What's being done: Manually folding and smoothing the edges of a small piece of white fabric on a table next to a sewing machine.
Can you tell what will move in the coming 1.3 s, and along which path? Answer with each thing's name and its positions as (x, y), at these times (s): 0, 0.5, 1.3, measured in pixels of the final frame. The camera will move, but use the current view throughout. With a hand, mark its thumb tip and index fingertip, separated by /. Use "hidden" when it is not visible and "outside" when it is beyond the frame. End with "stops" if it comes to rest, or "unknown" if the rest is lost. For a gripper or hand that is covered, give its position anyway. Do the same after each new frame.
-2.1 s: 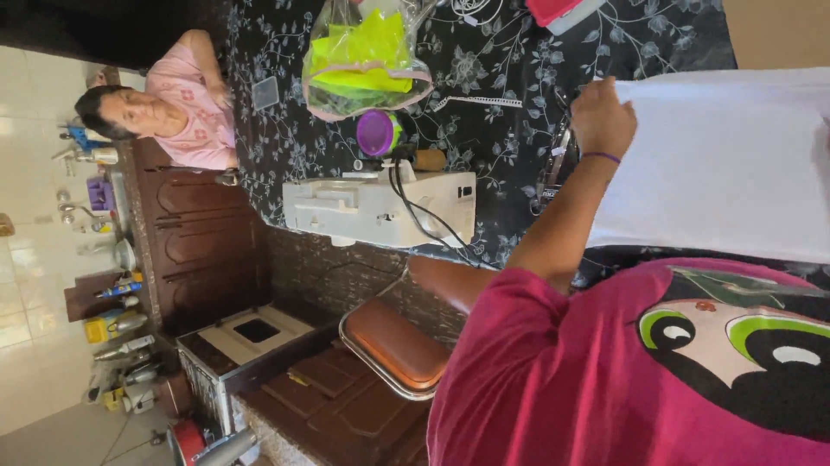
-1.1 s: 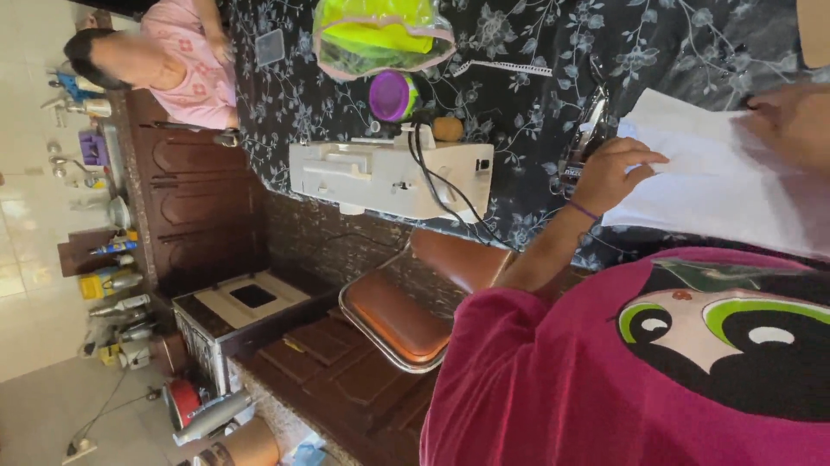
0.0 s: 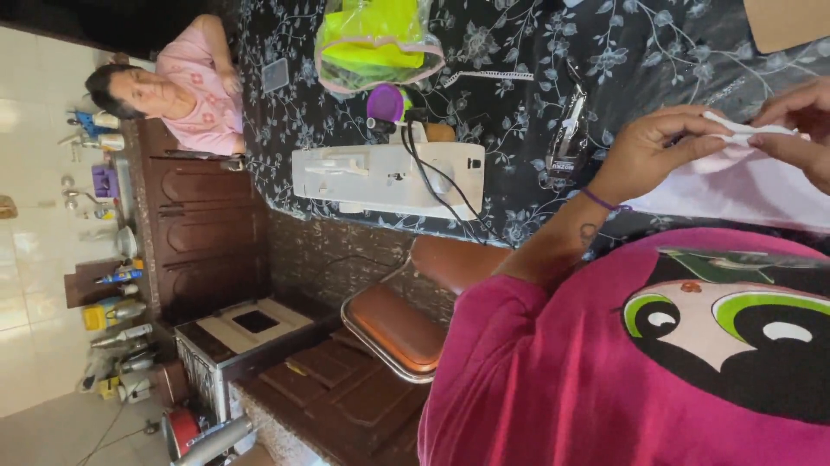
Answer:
white fabric piece: (737, 184) (733, 185) (773, 187)
left hand: (718, 144)/(730, 136) (715, 146)/(729, 132) (762, 140)/(784, 127)
right hand: (747, 139)/(758, 125) (746, 131)/(758, 111) (763, 121)/(767, 124)

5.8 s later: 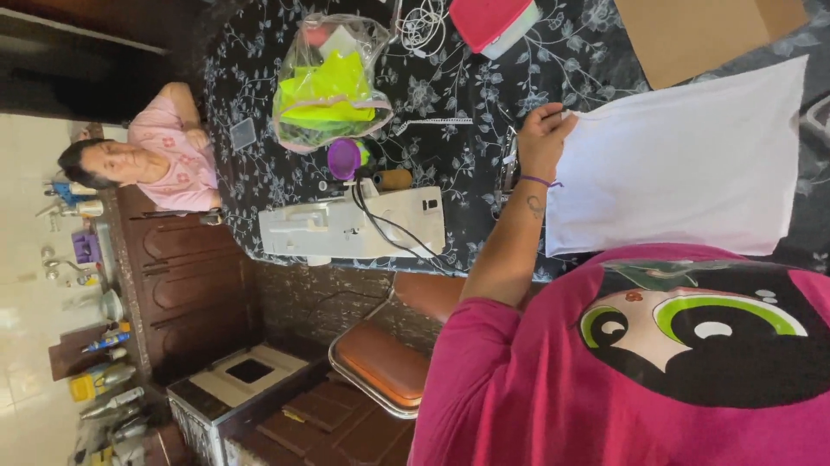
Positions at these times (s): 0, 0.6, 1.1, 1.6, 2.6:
white fabric piece: (674, 168) (650, 164) (644, 169) stops
left hand: (574, 116)/(561, 107) (577, 106)/(563, 112) (591, 103)/(578, 102) (602, 106)/(591, 103) (609, 102)/(593, 100)

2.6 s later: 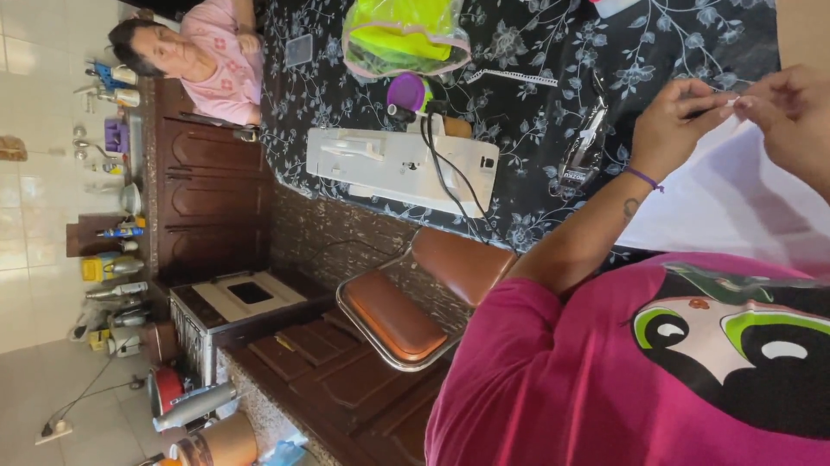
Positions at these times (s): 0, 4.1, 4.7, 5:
white fabric piece: (739, 194) (742, 195) (732, 212) (733, 209)
left hand: (729, 106)/(709, 100) (701, 135)/(706, 127) (717, 142)/(717, 136) (718, 141)/(716, 134)
right hand: (738, 95)/(748, 99) (805, 124)/(814, 124) (701, 137)/(730, 122) (740, 135)/(727, 130)

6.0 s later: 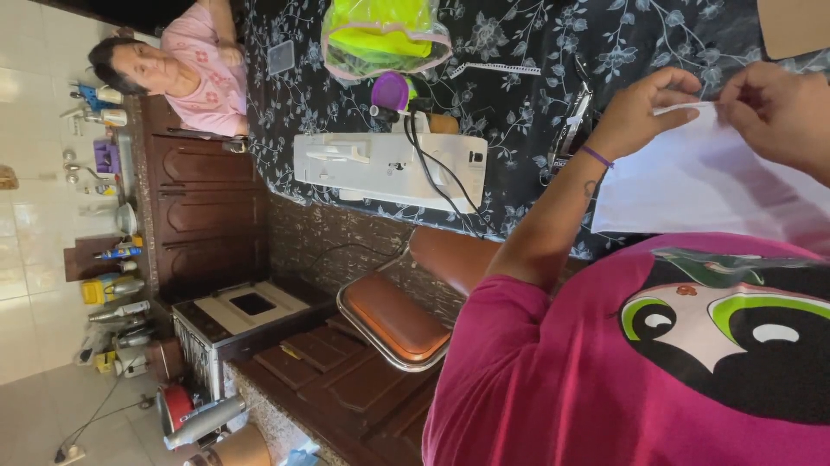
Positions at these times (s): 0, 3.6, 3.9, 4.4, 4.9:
left hand: (697, 116)/(696, 91) (674, 133)/(702, 114) (671, 135)/(703, 117) (674, 136)/(710, 122) (681, 139)/(722, 126)
right hand: (727, 99)/(725, 103) (765, 120)/(759, 123) (721, 127)/(717, 128) (715, 132)/(717, 131) (716, 133)/(712, 132)

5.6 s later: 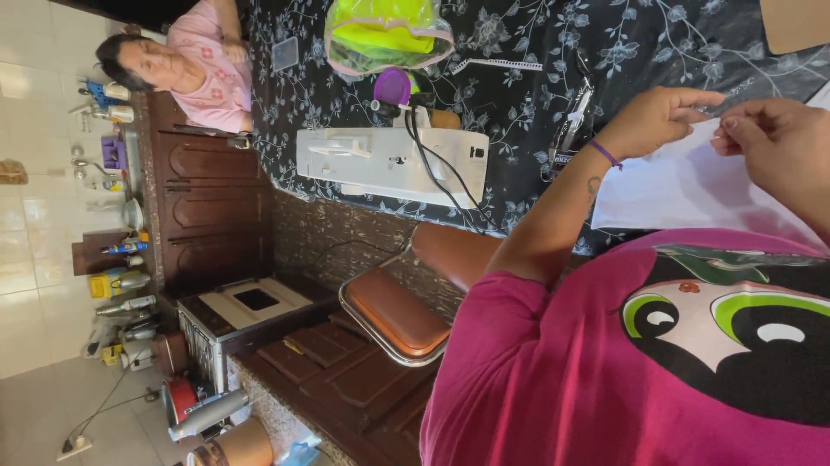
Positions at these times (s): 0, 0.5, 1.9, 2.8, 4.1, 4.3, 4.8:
white fabric piece: (716, 181) (716, 180) (716, 178) (726, 168) (730, 172) (730, 171) (730, 179)
left hand: (680, 130)/(725, 100) (690, 126)/(724, 101) (666, 120)/(715, 86) (656, 107)/(694, 103) (718, 110)/(716, 106) (717, 107)/(719, 102) (727, 128)/(727, 112)
right hand: (733, 116)/(722, 121) (724, 116)/(717, 116) (702, 139)/(734, 94) (756, 113)/(759, 103) (742, 111)/(747, 106) (745, 107)/(745, 107) (741, 113)/(751, 109)

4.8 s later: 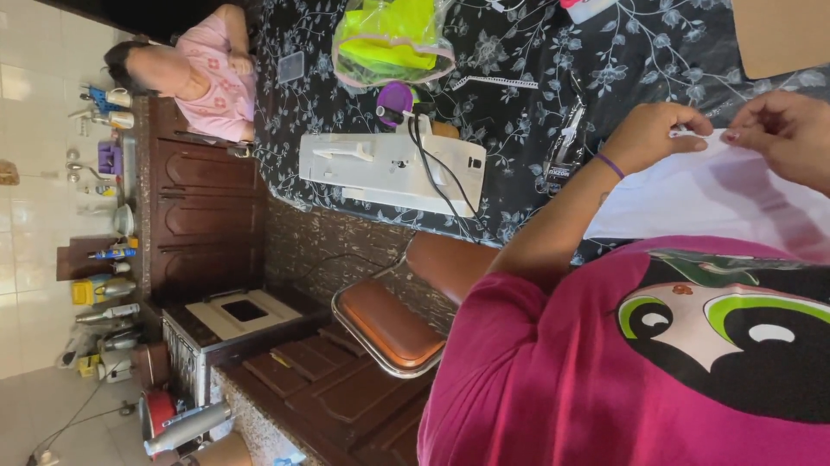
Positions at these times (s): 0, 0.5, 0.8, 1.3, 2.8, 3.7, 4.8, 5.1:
white fabric piece: (713, 194) (713, 193) (712, 191) (713, 191) (729, 198) (737, 187) (722, 181) (714, 180)
left hand: (709, 146)/(709, 133) (710, 138)/(708, 135) (711, 135)/(709, 130) (709, 135)/(709, 123) (709, 139)/(707, 135) (685, 139)/(685, 139) (705, 121)/(705, 124) (708, 122)/(709, 125)
right hand: (721, 133)/(731, 130) (712, 139)/(721, 134) (714, 136)/(725, 131) (720, 134)/(729, 127) (721, 137)/(724, 130) outside (789, 126)/(783, 119) (736, 135)/(737, 132)

